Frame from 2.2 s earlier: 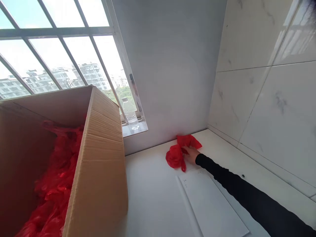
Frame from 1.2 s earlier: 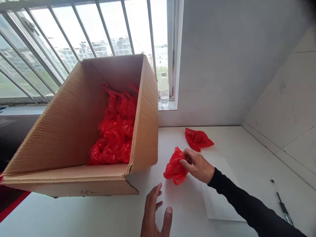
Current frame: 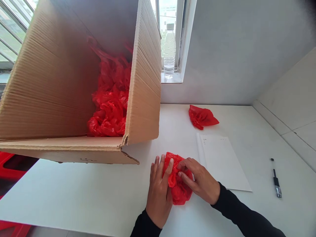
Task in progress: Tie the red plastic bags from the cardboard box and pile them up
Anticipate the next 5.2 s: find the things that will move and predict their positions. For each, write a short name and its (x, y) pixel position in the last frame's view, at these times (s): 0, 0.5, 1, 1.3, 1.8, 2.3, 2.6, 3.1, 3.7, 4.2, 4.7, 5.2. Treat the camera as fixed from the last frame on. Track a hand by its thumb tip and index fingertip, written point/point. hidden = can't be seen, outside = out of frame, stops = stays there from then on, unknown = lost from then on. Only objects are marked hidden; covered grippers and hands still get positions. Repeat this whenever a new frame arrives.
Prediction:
red plastic bag: (178, 179) (179, 183) (180, 183) (179, 185) (176, 181) (178, 189) (177, 187) (178, 187) (182, 185) (174, 189) (176, 188) (177, 193)
left hand: (166, 180)/(173, 161) (169, 178)/(175, 171) (168, 178)/(174, 172) (169, 178)/(170, 176) (160, 173)/(162, 171) (168, 187)/(171, 174) (163, 189)/(166, 175) (163, 187)/(166, 175) (164, 182)/(161, 173) (154, 186)/(150, 187) (153, 191)/(152, 177) (156, 188)/(163, 182)
right hand: (183, 173)/(179, 173) (187, 174)/(187, 178) (189, 170)/(189, 173) (188, 170)/(188, 175) (193, 164)/(191, 170) (187, 176)/(184, 162) (188, 173)/(184, 168) (189, 174)/(189, 170) (200, 173)/(203, 171) (194, 191)/(185, 182) (198, 193)/(195, 208) (199, 190)/(186, 189)

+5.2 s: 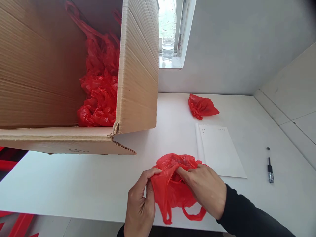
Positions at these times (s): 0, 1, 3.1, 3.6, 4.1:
red plastic bag: (174, 181) (176, 184) hidden (180, 174) (181, 176)
left hand: (152, 178)/(160, 171) (154, 184)/(154, 188) unknown
right hand: (196, 178)/(183, 178) (195, 194)/(188, 198) unknown

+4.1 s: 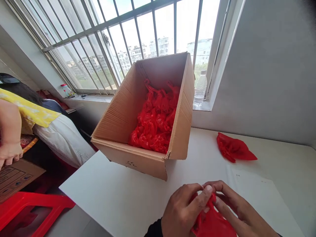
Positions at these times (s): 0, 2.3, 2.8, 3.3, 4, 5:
red plastic bag: (211, 221) (133, 130) (137, 125) stops
red plastic bag: (234, 148) (234, 148) (234, 148) (222, 144) (206, 187) (208, 193)
left hand: (207, 209)/(213, 186) (120, 116)/(116, 113) unknown

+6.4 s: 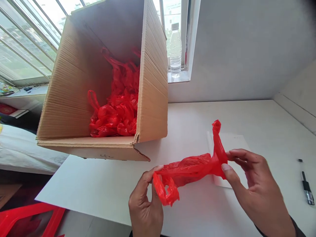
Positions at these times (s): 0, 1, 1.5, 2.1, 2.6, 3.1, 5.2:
red plastic bag: (188, 170) (179, 178) (178, 180) (180, 179) (184, 174) (184, 177) hidden
left hand: (160, 178)/(163, 170) (150, 179)/(161, 176) unknown
right hand: (228, 167)/(232, 157) (202, 180)/(194, 167) (202, 181)/(197, 190) (200, 178)/(193, 179) (211, 167)/(211, 173) (212, 152)/(205, 143) unknown

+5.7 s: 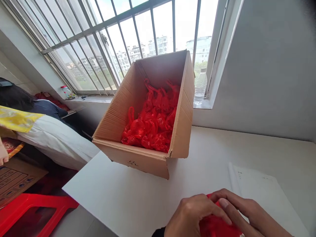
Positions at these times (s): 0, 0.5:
left hand: (231, 232)/(235, 227) (213, 221)/(224, 208)
right hand: (217, 202)/(208, 211) (217, 194)/(215, 201)

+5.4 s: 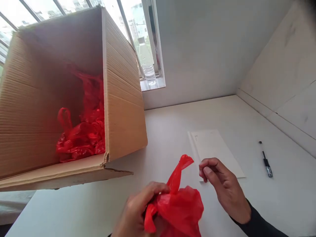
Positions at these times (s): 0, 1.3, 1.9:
red plastic bag: (178, 207) (177, 178) (174, 178)
left hand: (168, 197)/(169, 191) (154, 178)/(155, 174) (150, 184)/(150, 180)
right hand: (204, 168)/(199, 169) (198, 163)/(196, 168) (193, 199)/(181, 197)

